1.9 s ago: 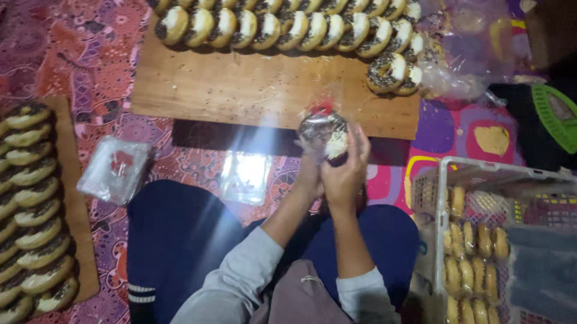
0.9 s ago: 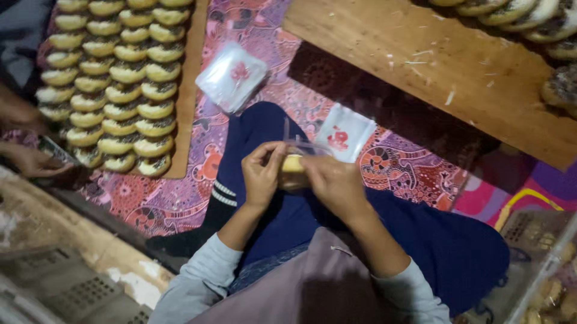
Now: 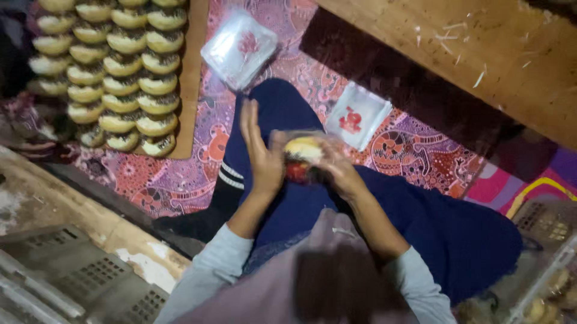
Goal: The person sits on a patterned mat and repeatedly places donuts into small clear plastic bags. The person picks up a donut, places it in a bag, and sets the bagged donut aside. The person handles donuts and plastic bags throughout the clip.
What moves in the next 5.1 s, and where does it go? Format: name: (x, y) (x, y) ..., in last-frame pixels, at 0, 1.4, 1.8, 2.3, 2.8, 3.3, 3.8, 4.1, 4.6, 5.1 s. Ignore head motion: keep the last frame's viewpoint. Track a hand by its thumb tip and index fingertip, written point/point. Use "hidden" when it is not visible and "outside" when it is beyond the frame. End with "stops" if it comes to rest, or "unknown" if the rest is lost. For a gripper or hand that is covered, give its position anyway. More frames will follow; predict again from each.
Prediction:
donut with chocolate sprinkles and white topping: (304, 157) (297, 164) (377, 151) (406, 149) stops
donut with chocolate sprinkles and white topping: outside outside outside outside outside outside outside outside (509, 86) (438, 114)
small clear plastic bag with red logo: (304, 157) (298, 164) (377, 149) (405, 150) stops
small clear plastic bag with red logo: hidden hidden hidden (370, 120) (430, 91) (507, 97) (500, 81) (485, 61) (531, 78) (449, 119)
left hand: (272, 135)/(270, 115) (277, 171)/(272, 182) (362, 150)/(356, 153) (362, 114)/(365, 111) (402, 84)/(402, 75) (484, 83)/(487, 57) (463, 44)/(475, 55) (445, 39)/(465, 44) (489, 109)/(488, 86) (422, 176)/(435, 149)
right hand: (314, 166)/(309, 144) (323, 157)/(325, 154) (398, 138)/(388, 148) (412, 115)/(418, 113) (447, 105)/(469, 87) (459, 132)/(479, 107) (564, 120)/outside outside (482, 113)/(540, 89) (419, 138)/(459, 101)

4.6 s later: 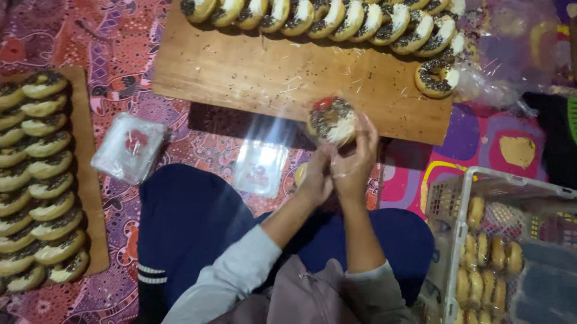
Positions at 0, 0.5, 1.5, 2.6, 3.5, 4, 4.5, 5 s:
donut with chocolate sprinkles and white topping: (332, 121) (277, 166) (178, 244) (212, 218) (314, 179) stops
donut with chocolate sprinkles and white topping: (437, 77) (437, 77) (437, 77) (437, 77) (437, 77) (437, 77) (437, 77) (419, 105)
small clear plastic bag with red logo: (330, 118) (282, 166) (180, 237) (211, 217) (314, 180) stops
small clear plastic bag with red logo: hidden hidden hidden hidden (271, 147) (315, 144) (343, 131) (319, 114)
left hand: (322, 145)/(325, 121) (294, 218)/(290, 193) (163, 234)/(168, 227) (192, 234)/(192, 241) (275, 159)/(260, 136) (314, 174)/(314, 164) (318, 107)/(319, 102) (296, 92)/(311, 91)
right hand: (328, 145)/(356, 116) (279, 186)/(298, 146) (231, 189)/(233, 175) (247, 212)/(248, 213) (277, 150)/(280, 148) (303, 160)/(309, 129) (422, 122)/(442, 99) (418, 128)/(439, 97)

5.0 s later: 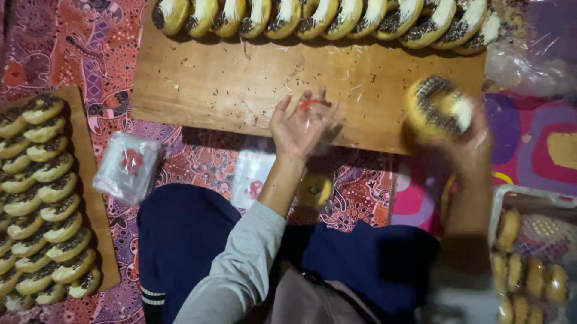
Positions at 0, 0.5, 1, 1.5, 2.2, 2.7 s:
donut with chocolate sprinkles and white topping: (440, 110) (323, 159) (241, 219) (170, 289) (150, 288) (198, 276)
small clear plastic bag with red logo: (316, 120) (320, 157) (252, 209) (182, 271) (161, 268) (205, 265)
left hand: (288, 95)/(306, 92) (298, 146)/(334, 128) (276, 264)/(266, 241) (160, 256)/(176, 248) (147, 272)/(152, 261) (177, 246)/(191, 241)
right hand: (438, 137)/(470, 94) (308, 183)/(353, 151) (267, 225)/(276, 183) (181, 274)/(187, 270) (253, 220)/(258, 205) (214, 239)/(206, 238)

